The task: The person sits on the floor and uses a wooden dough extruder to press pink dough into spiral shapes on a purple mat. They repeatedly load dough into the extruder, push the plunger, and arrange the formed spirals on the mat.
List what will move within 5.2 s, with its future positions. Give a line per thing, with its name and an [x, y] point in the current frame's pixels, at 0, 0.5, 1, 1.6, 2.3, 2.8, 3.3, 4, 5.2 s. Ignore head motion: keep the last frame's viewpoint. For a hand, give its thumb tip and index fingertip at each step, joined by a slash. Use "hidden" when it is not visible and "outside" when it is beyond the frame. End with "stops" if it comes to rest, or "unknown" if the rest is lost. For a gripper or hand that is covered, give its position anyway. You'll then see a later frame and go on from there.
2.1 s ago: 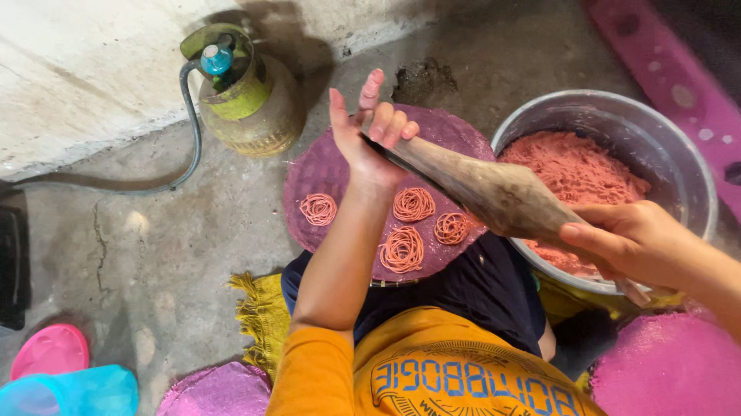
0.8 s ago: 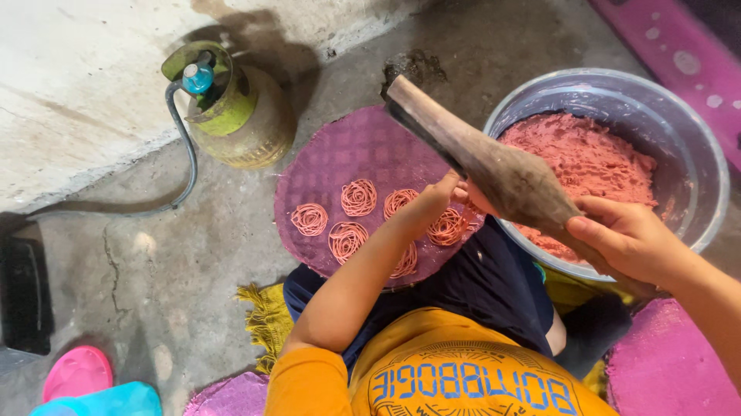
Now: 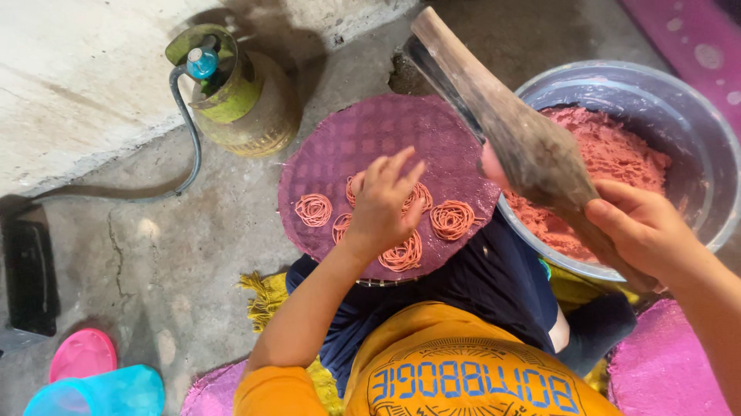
wooden extruder plunger with white piston: [535, 153] [607, 7] [640, 99] [659, 154] [583, 139] [601, 152] [610, 150] [600, 138] [583, 157]
wooden extruder barrel with handles: [496, 162] [551, 125] [664, 168] [532, 107] [543, 98] [628, 135] [587, 99] [615, 104] [544, 81]
wooden spatula: [634, 250] [634, 250] [634, 250] [634, 250] outside outside outside outside outside
left hand: [431, 207]/[425, 168] [533, 119]/[529, 105] [612, 193]/[597, 187] [596, 139]/[606, 103] [556, 121]/[557, 84] [613, 140]/[631, 104] [578, 113]/[581, 92] [610, 112]/[603, 88] [559, 49]/[583, 56]
right hand: [587, 206]/[565, 196] [568, 49]/outside unknown

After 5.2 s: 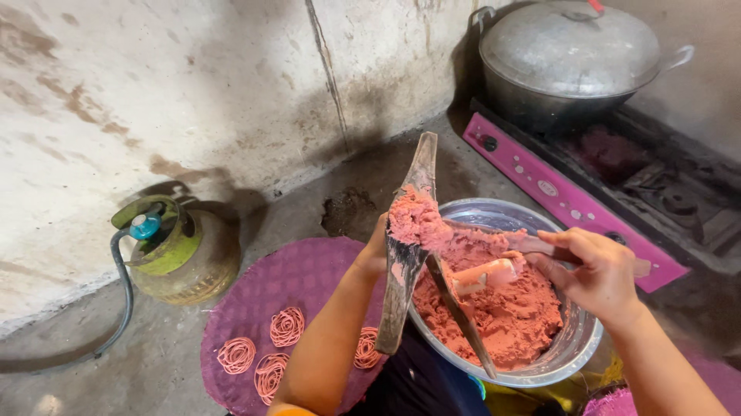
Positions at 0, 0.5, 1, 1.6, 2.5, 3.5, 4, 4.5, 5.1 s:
wooden extruder plunger with white piston: [455, 283] [473, 261] [467, 275] [458, 263] [471, 266] [446, 280] [447, 213] [413, 217] [363, 310]
wooden extruder barrel with handles: [411, 229] [447, 234] [438, 237] [417, 227] [428, 220] [348, 197] [394, 224] [366, 236] [247, 280]
wooden spatula: [538, 245] [566, 216] [594, 229] [531, 242] [496, 274] [515, 261] [501, 275] [511, 273] hidden
left hand: [415, 207]/[432, 210] [443, 238]/[442, 224] [436, 242]/[435, 228] [433, 231]/[422, 216] [440, 229]/[434, 219] [381, 225]/[387, 202] [372, 212]/[397, 196] [340, 214]/[369, 203] [293, 294]/[277, 236]
right hand: [532, 257]/[544, 236] [561, 228]/[576, 214] [539, 249]/[526, 222] [534, 262]/[542, 248] [510, 280]/[518, 263] [525, 273]/[524, 258] [510, 292]/[513, 292] [518, 294]/[524, 291] [393, 290]/[340, 278]

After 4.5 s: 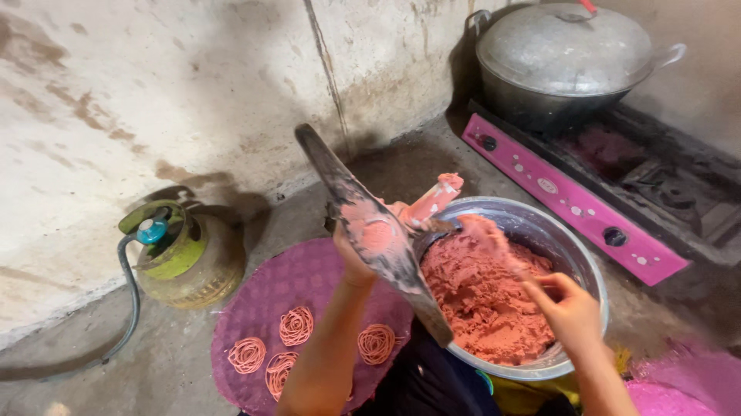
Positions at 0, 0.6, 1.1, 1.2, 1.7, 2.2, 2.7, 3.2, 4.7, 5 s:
wooden extruder plunger with white piston: [419, 214] [376, 302] [324, 267] [304, 289] [215, 336] outside outside [287, 336] [329, 354] [298, 358]
wooden extruder barrel with handles: [374, 233] [263, 276] [267, 311] [255, 317] [252, 348] outside outside [277, 359] [298, 372] [266, 380]
wooden spatula: [515, 268] hidden hidden hidden hidden hidden [317, 376] stops
round purple mat: [310, 329] [310, 329] [310, 329] [310, 329] [310, 329] [351, 319] [333, 312] [283, 331] stops
left hand: [349, 213]/[377, 201] [307, 289]/[291, 233] [285, 322]/[274, 296] [276, 330]/[264, 303] [272, 356]/[257, 348] outside outside [285, 374]/[274, 347] [147, 321]/[176, 327] [106, 331]/[134, 337]
right hand: [523, 288]/[529, 285] [406, 281]/[352, 273] [335, 316]/[320, 228] [326, 338]/[292, 262] [265, 382]/[220, 299] [385, 261]/[393, 254] [399, 352]/[402, 359] [337, 391]/[318, 380] [411, 379]/[413, 370] [387, 385]/[384, 364]

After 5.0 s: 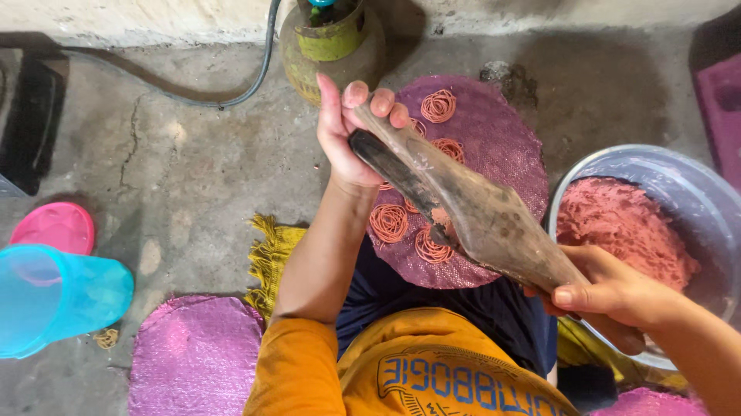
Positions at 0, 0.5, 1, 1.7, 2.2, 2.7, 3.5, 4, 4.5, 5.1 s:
wooden extruder plunger with white piston: [492, 222] [514, 238] [538, 216] [535, 179] [517, 182] [525, 181] [519, 199] [543, 171] [560, 175] [526, 218]
wooden extruder barrel with handles: [446, 222] [471, 237] [493, 208] [496, 190] [483, 190] [482, 182] [474, 192] [504, 159] [519, 165] [491, 216]
left hand: [320, 84]/[354, 107] [471, 174]/[495, 181] [465, 224]/[460, 231] [373, 27]/outside [379, 61]/[420, 37] [363, 48]/[413, 19] [466, 119]/[503, 139] [480, 155]/[480, 181] [451, 180]/[447, 147] [406, 88]/[454, 73]
right hand: [567, 297]/[531, 268] [585, 326]/[554, 299] [580, 296]/[557, 279] [591, 236]/[544, 255] [558, 215]/[546, 237] [570, 233]/[561, 233] [561, 254]/[549, 235] [575, 229]/[566, 226] [599, 241]/[577, 238] [571, 256]/[562, 287]

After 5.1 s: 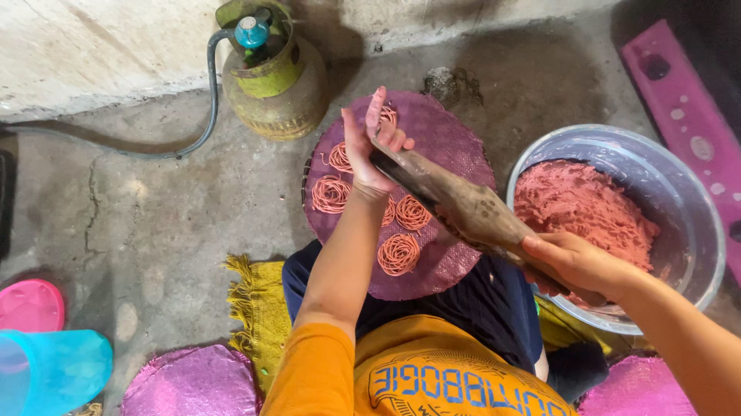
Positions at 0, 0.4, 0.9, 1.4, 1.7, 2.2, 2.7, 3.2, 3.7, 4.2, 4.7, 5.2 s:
wooden extruder plunger with white piston: [477, 214] [484, 214] [487, 211] [501, 244] [501, 237] [520, 191] [324, 222] [235, 270] [249, 268] [255, 266] [290, 259] [529, 224]
wooden extruder barrel with handles: [446, 217] [444, 213] [443, 216] [455, 239] [456, 233] [478, 184] [305, 234] [268, 264] [283, 266] [291, 266] [317, 260] [515, 241]
left hand: [341, 111]/[384, 90] [326, 101]/[370, 79] [302, 91]/[349, 67] [404, 153]/[453, 161] [468, 217]/[475, 221] [449, 237]/[444, 209] [352, 220]/[339, 196] [275, 257]/[262, 236] [286, 257]/[274, 239] [291, 255]/[288, 248] [325, 238]/[324, 240] [495, 228]/[489, 218]
right hand: [527, 242]/[526, 272] [540, 252]/[541, 268] [534, 253]/[536, 235] [556, 291]/[547, 282] [554, 284]/[548, 264] [561, 239]/[548, 235] [442, 207]/[436, 199] [442, 205]/[433, 202] [427, 193]/[414, 192] [478, 174]/[487, 165] [457, 261]/[453, 269] [527, 222]/[536, 188]

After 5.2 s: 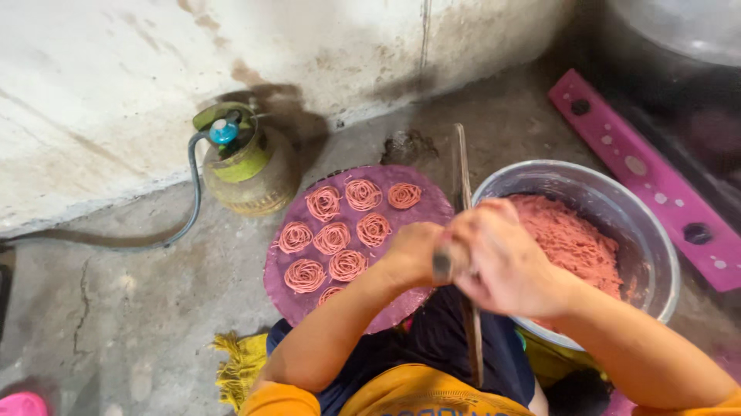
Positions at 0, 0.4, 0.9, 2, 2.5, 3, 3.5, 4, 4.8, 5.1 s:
wooden extruder plunger with white piston: [457, 260] [688, 275] [552, 213] [491, 229] [476, 235] [466, 268] [501, 259] [490, 259] [498, 261] [490, 264]
wooden extruder barrel with handles: [469, 277] [467, 251] [424, 202] [375, 239] [367, 240] [429, 214] [532, 230] [507, 203] [517, 208] [505, 209]
wooden spatula: [577, 306] [583, 310] [588, 314] [559, 274] [529, 298] [597, 285] outside [721, 207] [722, 170] [681, 184]
left hand: [448, 268]/[442, 259] [469, 267]/[463, 256] [478, 214]/[470, 190] [427, 252]/[412, 221] [422, 249]/[409, 222] [448, 232]/[449, 217] [535, 227]/[539, 209] [500, 208]/[491, 199] [512, 214]/[500, 202] [496, 209]/[486, 200]
right hand: [457, 258]/[454, 228] [676, 243]/[715, 204] [554, 285]/[565, 271] [523, 272]/[530, 276] [517, 297]/[521, 293] [629, 300]/[616, 291] [686, 204]/[661, 170] [638, 216]/[637, 188] [621, 201]/[619, 179] [591, 202]/[599, 186]

